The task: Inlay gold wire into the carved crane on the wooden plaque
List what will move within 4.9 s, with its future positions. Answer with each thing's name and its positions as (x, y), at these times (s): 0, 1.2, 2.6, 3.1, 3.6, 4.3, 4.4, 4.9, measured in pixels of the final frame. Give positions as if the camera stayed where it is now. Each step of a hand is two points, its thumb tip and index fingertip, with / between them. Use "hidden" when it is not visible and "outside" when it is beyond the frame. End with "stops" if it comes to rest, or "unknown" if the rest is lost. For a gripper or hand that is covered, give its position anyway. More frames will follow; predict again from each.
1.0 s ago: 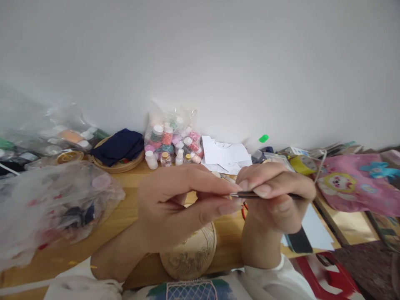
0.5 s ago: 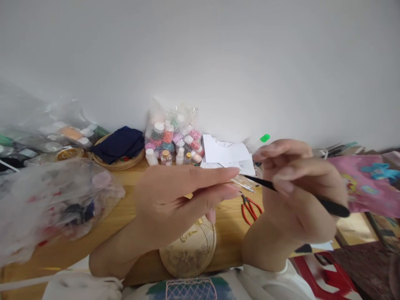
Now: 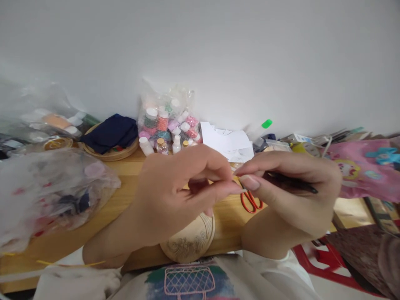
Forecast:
black tweezers: (288, 181) (271, 174) (280, 156) (287, 171) (259, 164) (256, 161) (256, 162) (264, 168)
thin gold wire: (69, 264) (82, 280) (48, 259) (55, 256) hidden hidden hidden (58, 249)
left hand: (241, 182)/(227, 186) (217, 166)/(219, 172) (218, 166)/(222, 181) (228, 166)/(238, 184) (229, 163)/(237, 178) (232, 169)/(242, 180) (232, 168)/(242, 179) (231, 172)/(241, 180)
right hand: (239, 178)/(237, 176) (226, 165)/(229, 175) (361, 107)/(271, 137) unknown

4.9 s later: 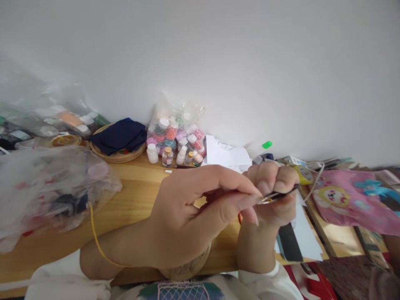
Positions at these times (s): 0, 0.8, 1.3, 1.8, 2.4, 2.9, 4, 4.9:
black tweezers: (277, 195) (269, 192) (264, 185) (264, 185) (326, 180) (233, 219) (224, 218) (224, 218)
thin gold wire: (103, 254) (77, 269) (111, 264) (112, 274) (195, 281) hidden (127, 264) hidden
red-handled scissors: (240, 218) (240, 218) (240, 218) (240, 218) (240, 218) (240, 218) (233, 222) outside
left hand: (250, 196)/(260, 205) (252, 202)/(260, 211) (248, 200)/(256, 206) (238, 192)/(241, 201) (235, 192)/(239, 202) (182, 202)/(182, 205) (173, 209)/(175, 213) (210, 279)/(214, 275)
right hand: (292, 201)/(281, 192) (285, 194)/(273, 187) (280, 186)/(269, 187) (274, 187)/(265, 190) (322, 184)/(316, 175) (233, 214)/(225, 207) (245, 217)/(247, 213) (211, 276)/(219, 271)

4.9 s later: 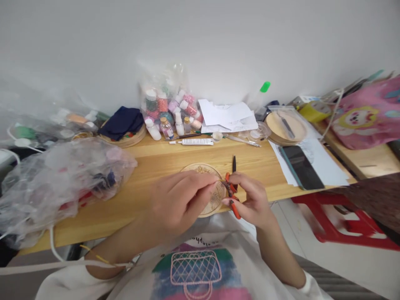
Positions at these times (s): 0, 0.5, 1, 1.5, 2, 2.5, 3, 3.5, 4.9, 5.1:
thin gold wire: (100, 257) (115, 267) (136, 269) (136, 263) (174, 230) (174, 213) (171, 202) (176, 195) (187, 195) (188, 196)
red-handled scissors: (231, 193) (247, 206) (248, 205) (243, 200) (236, 186) (231, 184) (226, 183) (228, 185) (234, 193) (233, 192)
left hand: (210, 182)/(215, 182) (221, 192)/(232, 198) (226, 196)/(235, 202) (220, 191)/(227, 192) (212, 179)/(218, 175) (211, 173)/(208, 176) (209, 171)/(203, 174) (212, 169)/(206, 175) (214, 176)/(219, 174) (213, 178)/(219, 175)
right hand: (220, 195)/(227, 190) (227, 204)/(233, 199) (228, 203)/(234, 200) (229, 201)/(234, 198) (229, 193)/(230, 191) (222, 190)/(226, 190) (217, 188)/(226, 196) (218, 190)/(230, 197) (221, 201)/(231, 205) (220, 203)/(231, 204)

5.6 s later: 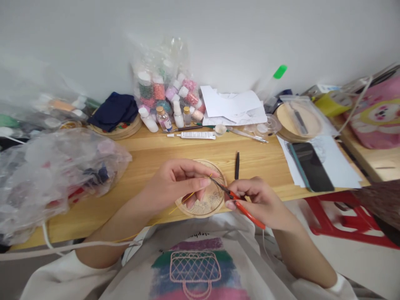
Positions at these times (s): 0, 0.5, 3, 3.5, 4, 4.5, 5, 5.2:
black tweezers: (237, 166) (237, 166) (237, 166) (237, 166) (237, 166) (237, 166) (223, 156) (212, 145)
thin gold wire: (183, 203) (163, 216) hidden hidden (143, 157) stops
red-handled scissors: (238, 202) (233, 196) (260, 167) stops
left hand: (212, 183)/(220, 179) (213, 174)/(210, 178) (165, 160)/(165, 160) (195, 152)/(197, 153) (194, 151)/(198, 150) (195, 152)/(197, 152) stops

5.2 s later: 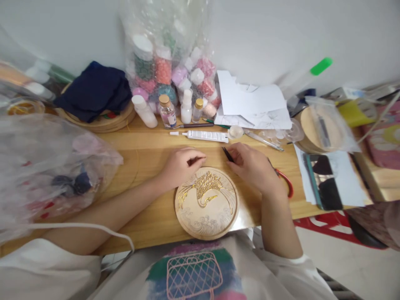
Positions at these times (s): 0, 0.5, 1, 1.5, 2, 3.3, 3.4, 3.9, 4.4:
white glue tube: (207, 136) (207, 136) (207, 136) (200, 139) (242, 160) (243, 146) (246, 147) (253, 186) (257, 207)
small white glue cap: (174, 133) (174, 133) (174, 133) (171, 136) (204, 153) (199, 153) (202, 155) (200, 152) (200, 151)
round wooden crane plaque: (206, 203) (206, 203) (206, 203) (206, 203) (206, 203) (206, 203) (206, 203) (206, 203) (197, 202)
right hand: (230, 162)/(226, 152) (232, 161)/(226, 154) (217, 138)/(211, 135) (213, 143)/(209, 138) (243, 165)/(240, 156) (241, 129)/(227, 142) (251, 127)/(234, 143) (276, 163)/(241, 178) (281, 182)/(245, 197)

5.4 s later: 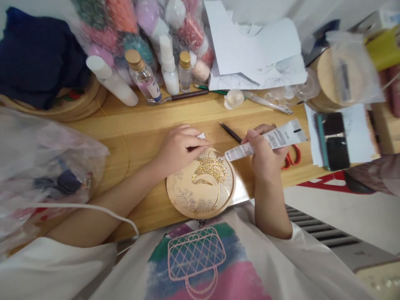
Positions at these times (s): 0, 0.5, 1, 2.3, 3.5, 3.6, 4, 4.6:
white glue tube: (264, 142) (260, 144) (261, 144) (261, 144) (264, 145) (269, 141) (274, 124) (390, 115)
left hand: (209, 144)/(211, 148) (209, 145)/(212, 147) (208, 144)/(211, 147) (208, 144)/(211, 146) (208, 145)/(211, 147) (208, 145)/(211, 147) (219, 141)/(224, 145) unknown
right hand: (248, 126)/(244, 145) (243, 131)/(241, 146) (242, 132)/(242, 146) (243, 133)/(242, 147) (245, 132)/(245, 145) (255, 126)/(253, 141) (302, 101)/(268, 121) outside/(376, 101)

